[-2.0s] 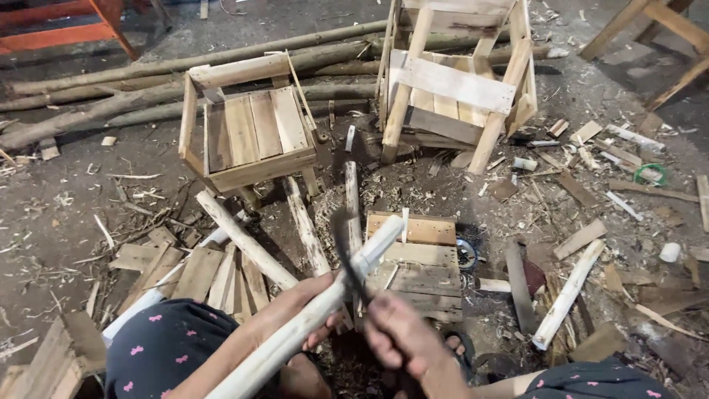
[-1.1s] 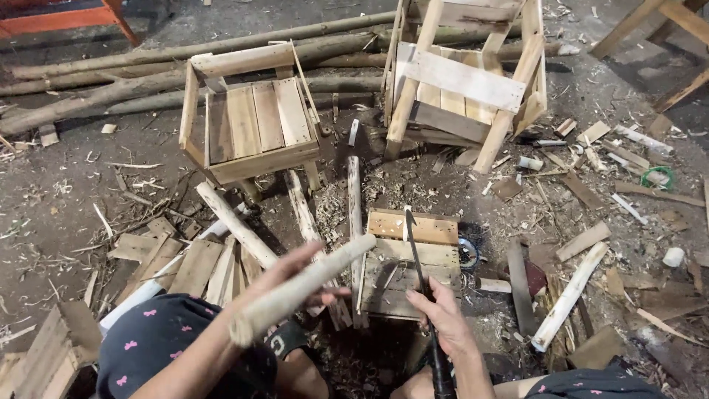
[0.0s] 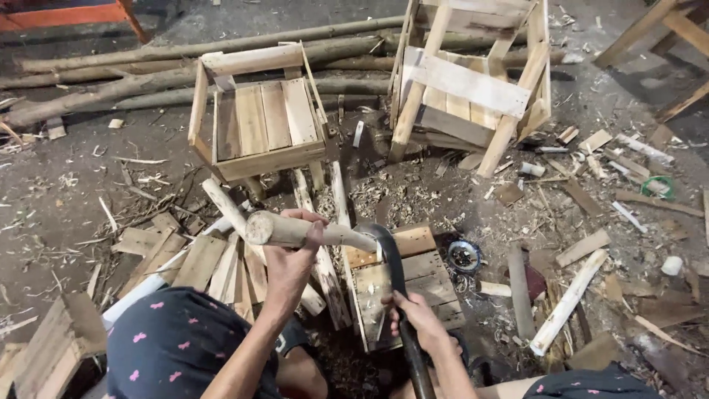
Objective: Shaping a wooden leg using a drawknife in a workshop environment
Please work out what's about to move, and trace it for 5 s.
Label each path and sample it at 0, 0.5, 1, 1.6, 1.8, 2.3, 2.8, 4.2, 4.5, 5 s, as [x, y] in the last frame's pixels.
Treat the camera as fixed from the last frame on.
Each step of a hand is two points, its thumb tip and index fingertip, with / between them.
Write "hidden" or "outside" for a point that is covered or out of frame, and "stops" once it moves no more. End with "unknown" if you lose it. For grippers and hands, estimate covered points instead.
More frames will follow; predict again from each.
peeled wooden leg: [314, 234] [305, 211] [302, 208] [307, 199] [313, 203] [308, 196] [317, 207] [315, 202] [319, 201] [306, 194]
dark curved knife: [401, 299] [380, 282] [373, 275] [387, 246] [378, 275] [376, 269] [383, 281] [380, 265] [379, 272] [383, 277]
left hand: [326, 229]/[320, 221] [311, 193]/[304, 189] [309, 185]/[301, 184] [312, 177]/[309, 183] [319, 179]/[312, 180] [322, 186]/[313, 181] [325, 194]/[315, 184] [324, 180]/[316, 178] [335, 184]/[323, 180] [317, 170]/[313, 176]
right hand: [393, 293]/[385, 302] [379, 293]/[380, 293] [374, 286]/[373, 290] [383, 278]/[380, 274] [375, 284]/[372, 283] [376, 282]/[371, 281] [380, 291]/[378, 291] [378, 282]/[377, 285] [376, 285]/[377, 288] [374, 289]/[375, 282]

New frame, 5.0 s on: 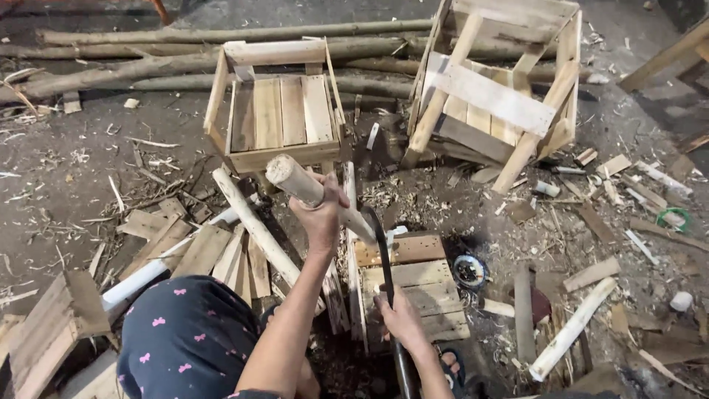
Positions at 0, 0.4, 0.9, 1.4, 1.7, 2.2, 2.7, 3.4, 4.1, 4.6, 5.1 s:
peeled wooden leg: [323, 201] [320, 193] [322, 196] [323, 189] [323, 187] [322, 192] [329, 190] [329, 189] [350, 194] [346, 200] [341, 195]
dark curved knife: [390, 288] [392, 271] [393, 279] [386, 280] [387, 282] [387, 290] [387, 287] [385, 285] [392, 291] [394, 299] [395, 296]
left hand: [338, 177]/[333, 183] [329, 167]/[322, 170] [327, 164]/[321, 168] [332, 166]/[322, 166] [332, 167]/[326, 170] [334, 168]/[326, 169] [343, 170]/[337, 172] [345, 171]/[336, 170] [368, 174]/[362, 176] [362, 178]/[349, 173] [359, 173]/[347, 170]
right hand: [379, 300]/[381, 293] [388, 300]/[382, 292] [387, 302]/[380, 293] [386, 302]/[380, 292] [383, 304]/[375, 299] [383, 307]/[377, 306] [380, 303]/[373, 300] [383, 304]/[377, 302] [384, 304]/[379, 304] [388, 310]/[382, 314] [383, 303]/[382, 305]

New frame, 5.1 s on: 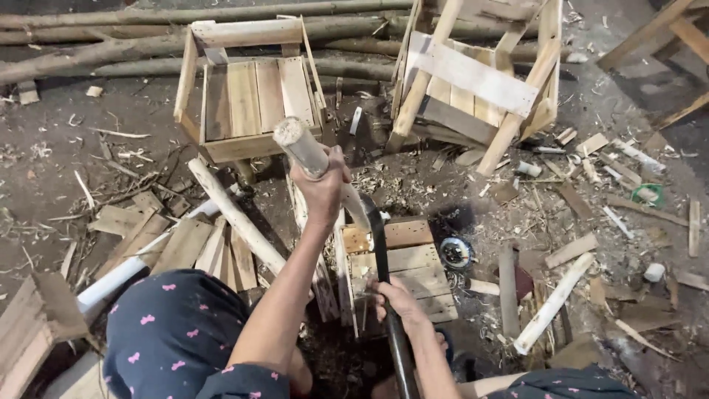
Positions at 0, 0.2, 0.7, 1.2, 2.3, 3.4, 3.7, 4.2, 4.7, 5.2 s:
peeled wooden leg: [325, 173] [325, 167] [320, 164] [328, 133] [312, 146] [309, 162] [313, 160] [324, 163] [326, 163] [319, 153]
dark curved knife: [383, 274] [382, 266] [385, 271] [378, 268] [394, 249] [374, 262] [374, 260] [377, 259] [387, 243] [384, 241]
left hand: [344, 148]/[331, 146] [342, 145]/[335, 146] [337, 140]/[329, 139] [343, 103]/[335, 109] [322, 118]/[316, 117] [325, 148]/[315, 142] [330, 150]/[320, 137] [339, 159]/[326, 143] [343, 149]/[330, 137] [340, 144]/[318, 132]
right hand: [371, 281]/[371, 283] [380, 285]/[373, 286] [376, 281]/[375, 275] [374, 284]/[385, 242] [384, 287]/[401, 243] [367, 292]/[381, 239] [370, 294]/[375, 243] [374, 297]/[382, 244] [377, 288]/[392, 237] [378, 289]/[384, 235]

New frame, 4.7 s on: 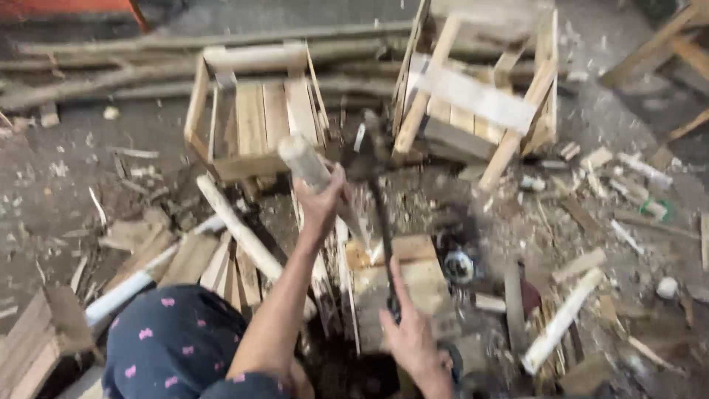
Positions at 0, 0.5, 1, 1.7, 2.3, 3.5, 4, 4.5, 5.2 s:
peeled wooden leg: [328, 188] [322, 179] [317, 190] [316, 176] [315, 186] [313, 180] [319, 190] [329, 189] [329, 187]
dark curved knife: [389, 266] [386, 264] [395, 271] [377, 275] [392, 272] [378, 279] [381, 289] [390, 287] [385, 285]
left hand: [345, 176]/[332, 164] [341, 171]/[321, 159] [331, 172]/[321, 166] [334, 171]/[326, 166] [328, 173]/[316, 165] [331, 176]/[315, 165] [338, 173]/[329, 168] [344, 179]/[334, 175] [350, 181]/[333, 168]
right hand: [380, 312]/[394, 260] [380, 313]/[386, 258] [393, 316]/[401, 261] [381, 318]/[385, 266] [390, 314]/[400, 265] [378, 315]/[381, 274] [382, 317]/[384, 277] [392, 327]/[395, 285] [391, 327]/[394, 286]

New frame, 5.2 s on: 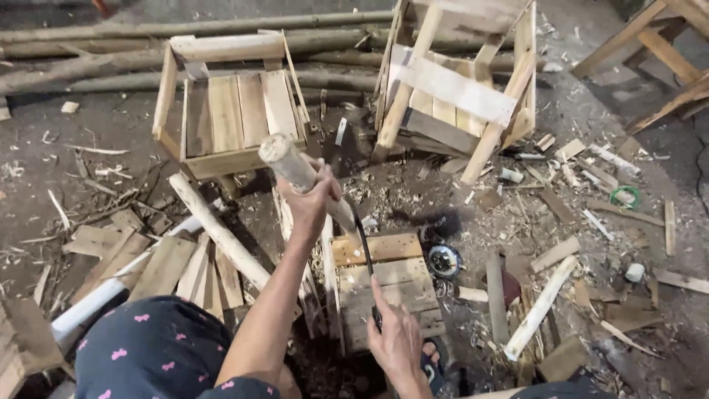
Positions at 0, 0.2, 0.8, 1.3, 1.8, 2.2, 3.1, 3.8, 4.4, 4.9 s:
peeled wooden leg: [311, 184] [319, 189] [291, 192] [275, 201] [292, 196] [297, 188] [333, 265] [327, 229] [322, 234] [328, 227]
dark curved knife: [371, 280] [377, 288] [380, 291] [381, 285] [375, 280] [371, 281] [403, 276] [394, 281] [372, 282] [360, 290]
left hand: [332, 178]/[315, 164] [340, 180]/[328, 169] [296, 165]/[278, 159] [253, 177]/[249, 184] [271, 156]/[259, 146] [249, 163]/[260, 138] [350, 228]/[349, 218] [285, 194]/[281, 173] [262, 198]/[269, 179] [286, 185]/[291, 176]
right hand: [378, 323]/[380, 281] [383, 323]/[382, 284] [381, 314]/[384, 274] [379, 311]/[388, 271] [375, 313]/[381, 272] [369, 315]/[377, 274] [397, 315]/[417, 268] [387, 318]/[404, 274] [371, 335]/[386, 288] [364, 347]/[373, 298]

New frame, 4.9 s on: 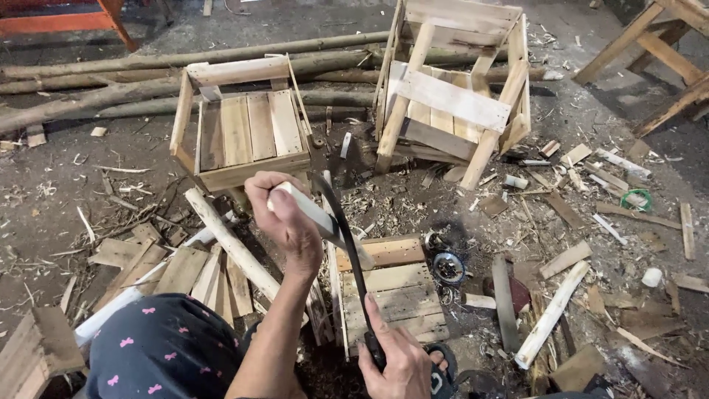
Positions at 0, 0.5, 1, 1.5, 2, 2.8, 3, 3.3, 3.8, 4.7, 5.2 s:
peeled wooden leg: [323, 225] [331, 220] [338, 234] [335, 229] [334, 234] [335, 235] [335, 241] [329, 231] [336, 242] [334, 227] [339, 230]
dark curved knife: [360, 288] [370, 292] [383, 296] [393, 294] [372, 295] [373, 299] [380, 301] [371, 291] [385, 295] [413, 277] [371, 290]
left hand: [284, 187]/[289, 180] [311, 181]/[317, 177] [311, 196]/[318, 192] [312, 198]/[316, 195] [318, 202]/[320, 194] [316, 207]/[319, 202] [312, 211]/[317, 207] [313, 208]/[317, 202] [316, 210]/[321, 205] [317, 210]/[320, 204] [318, 207]/[322, 199]
right hand: [366, 344]/[372, 295] [374, 348]/[380, 298] [383, 364]/[396, 311] [387, 366]/[396, 315] [378, 357]/[387, 305] [382, 366]/[392, 306] [383, 370]/[391, 312] [374, 357]/[381, 300] [387, 365]/[395, 308] [400, 374]/[417, 311] [390, 363]/[400, 312]

